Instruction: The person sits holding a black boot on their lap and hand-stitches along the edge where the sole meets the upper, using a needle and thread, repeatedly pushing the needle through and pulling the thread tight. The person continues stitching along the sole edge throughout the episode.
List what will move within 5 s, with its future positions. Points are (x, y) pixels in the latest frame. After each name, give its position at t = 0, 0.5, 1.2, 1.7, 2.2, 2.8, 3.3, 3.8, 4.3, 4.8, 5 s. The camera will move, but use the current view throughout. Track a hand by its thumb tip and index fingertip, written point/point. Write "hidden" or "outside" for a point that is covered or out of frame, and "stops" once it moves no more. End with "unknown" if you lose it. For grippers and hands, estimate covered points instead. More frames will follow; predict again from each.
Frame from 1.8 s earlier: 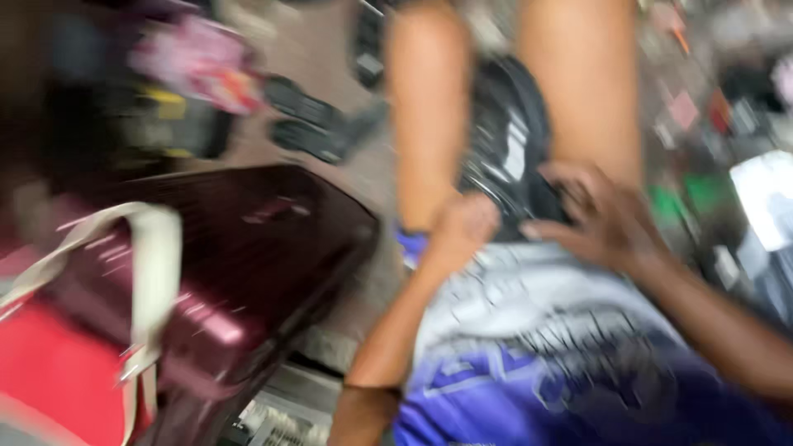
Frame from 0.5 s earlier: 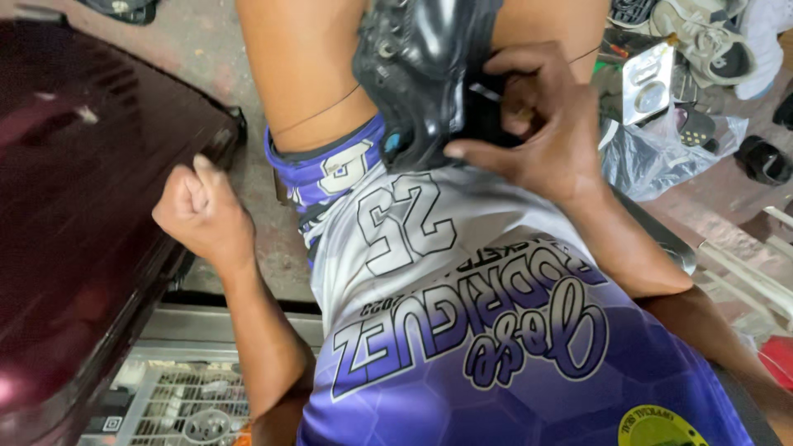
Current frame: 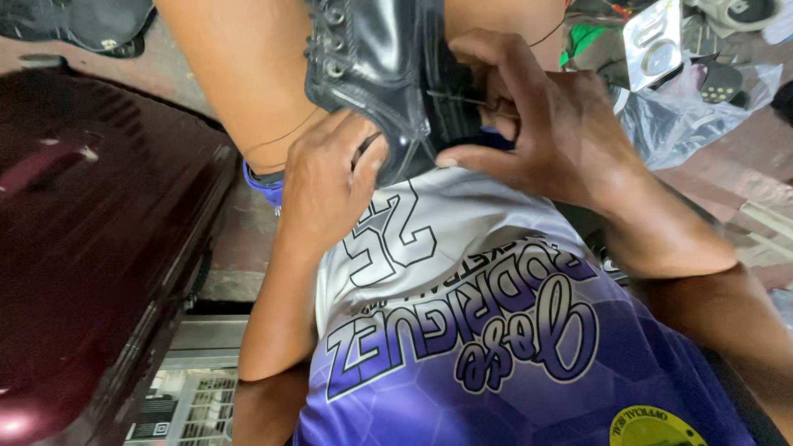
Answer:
black leather boot: (384, 56) (379, 64) (387, 48) (388, 28) (377, 56) (374, 51) (369, 30) (409, 45) (409, 45) (388, 47) (382, 62)
stitching awl: (486, 107) (498, 123) (468, 104) hidden hidden (443, 107) (490, 98) (537, 89) (523, 78) (454, 94) (448, 93)
black thread: (283, 134) (548, 47) (531, 26) outside (529, 39) (515, 12) (515, 12) (293, 106) (281, 108) outside outside
left hand: (376, 143)/(376, 132) (369, 140)/(339, 168) (393, 146)/(370, 164) (381, 127)/(384, 116) (403, 137)/(383, 163) (408, 127)/(386, 142) (406, 112)/(377, 132) (171, 173)/(164, 179) (253, 191)/(276, 188) (383, 121)/(374, 137) (383, 132)/(374, 152)
right hand: (448, 163)/(473, 46) (476, 142)/(493, 122) (426, 98)/(468, 120) outside/(475, 23) (529, 99)/(508, 79) (488, 137)/(459, 103) (443, 109)/(429, 85) (513, 93)/(510, 84) (490, 83)/(494, 83) (490, 108)/(478, 93) (478, 95)/(458, 89)

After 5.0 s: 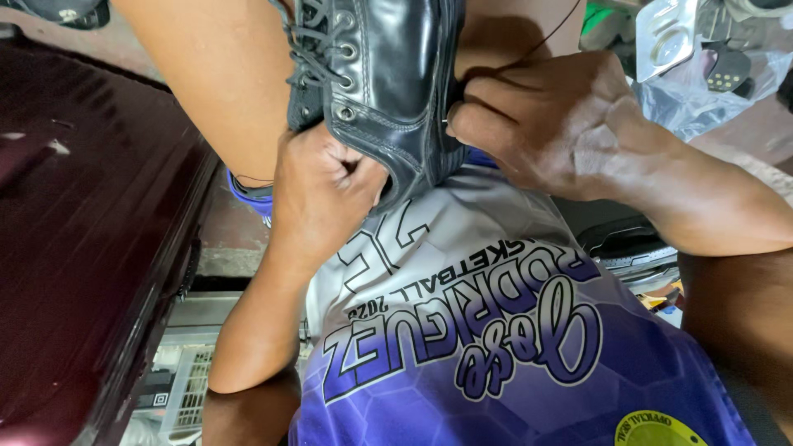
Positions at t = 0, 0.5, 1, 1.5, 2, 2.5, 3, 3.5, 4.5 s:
black leather boot: (382, 72) (388, 79) (390, 75) (387, 44) (372, 66) (369, 67) (363, 69) (369, 64) (389, 92)
stitching awl: (450, 121) (468, 125) (608, 120) hidden hidden hidden hidden hidden (522, 164)
black thread: (548, 37) (555, 43) (511, 91) (522, 94) (541, 100) (503, 116) (509, 106) (507, 90) (504, 165)
left hand: (383, 148)/(373, 169) (390, 161)/(383, 164) (402, 181)/(373, 166) (450, 151)/(452, 133) (471, 205)/(457, 86) (469, 203)/(426, 97) (487, 211)/(442, 84) (481, 209)/(429, 66) (381, 183)/(370, 189)
right hand: (480, 123)/(461, 120) (455, 158)/(499, 120) (566, 132)/(627, 105) (474, 183)/(497, 121) (476, 191)/(483, 174) (653, 67)/(665, 43) (581, 78)/(586, 38) (658, 63)/(667, 27) (471, 193)/(499, 115)

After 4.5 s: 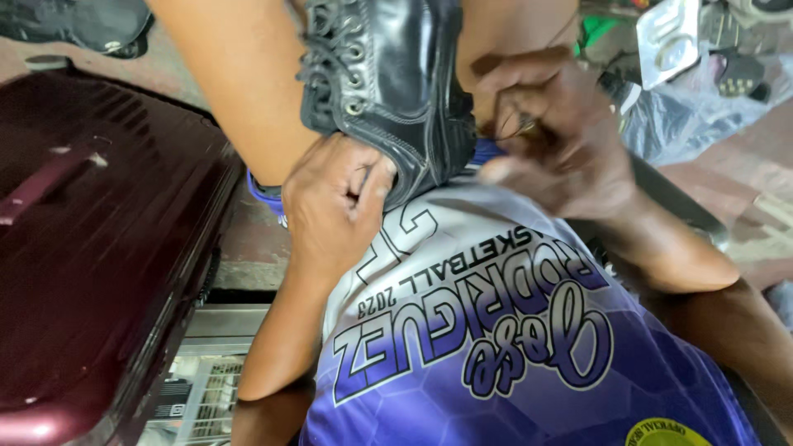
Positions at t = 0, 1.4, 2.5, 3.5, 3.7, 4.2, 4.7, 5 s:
black leather boot: (390, 72) (400, 62) (385, 80) (397, 71) (386, 65) (372, 69) (391, 68) (401, 63)
stitching awl: (525, 124) (500, 115) (565, 129) hidden hidden (448, 123) (465, 94) (485, 94)
black thread: (506, 121) (564, 29) (503, 114) (528, 66) (533, 57) (558, 31) stops
left hand: (384, 162)/(374, 168) (234, 17)/(185, 7) (374, 160)/(381, 139) (391, 181)/(395, 117) (420, 146)/(416, 127) (406, 145)/(407, 123) (429, 146)/(418, 125) (415, 149)/(402, 144)
right hand: (473, 158)/(499, 77) (430, 161)/(482, 71) (496, 131)/(514, 127) (581, 40)/(627, 22) (605, 68)/(584, 59) (487, 146)/(463, 114) (483, 132)/(462, 99) (470, 144)/(491, 129)

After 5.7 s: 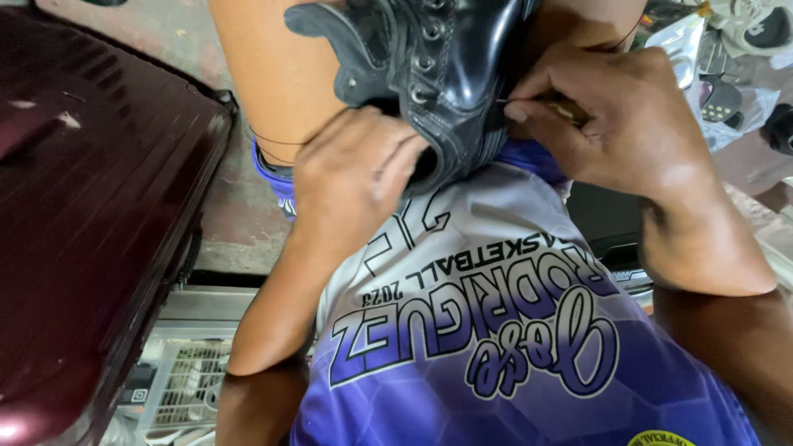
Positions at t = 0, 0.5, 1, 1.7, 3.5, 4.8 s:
black leather boot: (449, 59) (435, 69) (421, 75) (417, 77) (424, 55) (422, 29)
stitching awl: (555, 108) (493, 115) (488, 116) hidden hidden (507, 117)
black thread: (279, 141) (287, 129) (294, 133) (516, 101) (553, 106) (297, 135)
left hand: (427, 146)/(409, 130) (389, 126)/(399, 122) (402, 143)/(411, 142) (405, 150)/(407, 146) (504, 207)/(496, 35) (242, 125)/(220, 186)
right hand: (512, 106)/(525, 99) (497, 129)/(516, 119) (496, 132)/(520, 124) (513, 131)/(587, 111) (633, 82)/(651, 60) (429, 157)/(490, 67)

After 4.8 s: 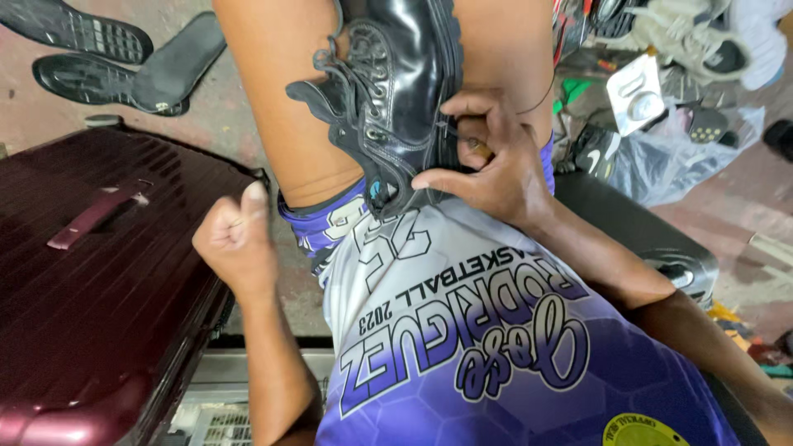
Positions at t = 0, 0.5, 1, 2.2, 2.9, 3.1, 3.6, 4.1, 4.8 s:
black leather boot: (399, 93) (403, 102) (402, 114) (397, 116) (390, 122) (396, 119) (415, 119) (411, 127) (400, 127)
stitching awl: (473, 145) (494, 145) (515, 145) hidden (453, 146) (453, 144) (452, 139) (485, 149) (446, 149)
black thread: (316, 180) (297, 180) (505, 121) (497, 113) (525, 94) (525, 94) (397, 154) (283, 206) (300, 200)
left hand: (276, 178)/(261, 225) (396, 170)/(397, 157) (392, 171)/(391, 159) (426, 163)/(422, 156) (424, 167)/(417, 157) (429, 164)/(419, 158) (302, 201)/(309, 212) (382, 190)/(376, 182) (385, 173)/(390, 176)
right hand: (419, 184)/(453, 111) (468, 200)/(484, 97) (485, 153)/(502, 143) (561, 100)/(536, 94) (493, 164)/(469, 140) (472, 150)/(454, 127) (451, 142)/(469, 137) (458, 152)/(462, 144) (457, 160)/(456, 148)

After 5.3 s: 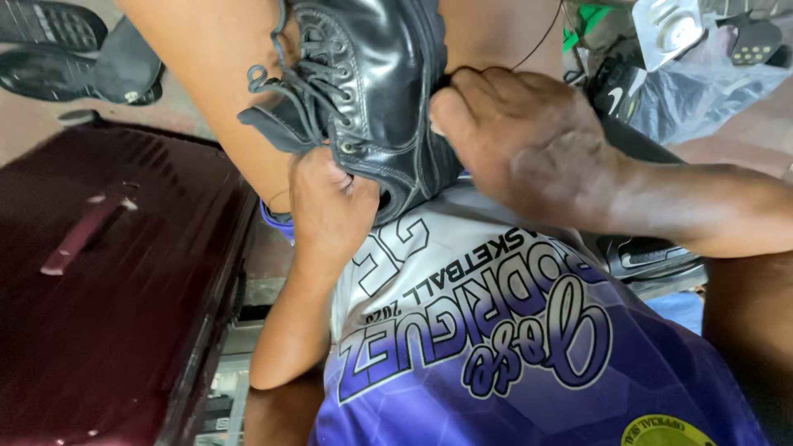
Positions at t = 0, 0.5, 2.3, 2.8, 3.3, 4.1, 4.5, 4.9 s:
black leather boot: (378, 97) (382, 96) (377, 73) (397, 89) (399, 87) (397, 82) (399, 85) (389, 107)
stitching awl: (531, 88) (624, 59) hidden (571, 96) (493, 126) (479, 115) (491, 127) (480, 119)
black thread: (539, 43) (497, 84) (525, 79) (512, 78) (555, 53) (304, 179) (286, 174) (534, 99)
left hand: (367, 163)/(371, 166) (355, 168)/(345, 161) (503, 174)/(449, 35) (363, 182)/(351, 169) (338, 171)/(321, 217) (242, 208)/(241, 228) (382, 171)/(381, 158) (381, 166)/(361, 189)
right hand: (459, 130)/(461, 121) (535, 86)/(608, 83) (665, 79)/(664, 36) (580, 81)/(545, 39) (426, 177)/(461, 79) (428, 168)/(466, 78) (454, 176)/(483, 70) (459, 164)/(483, 102)

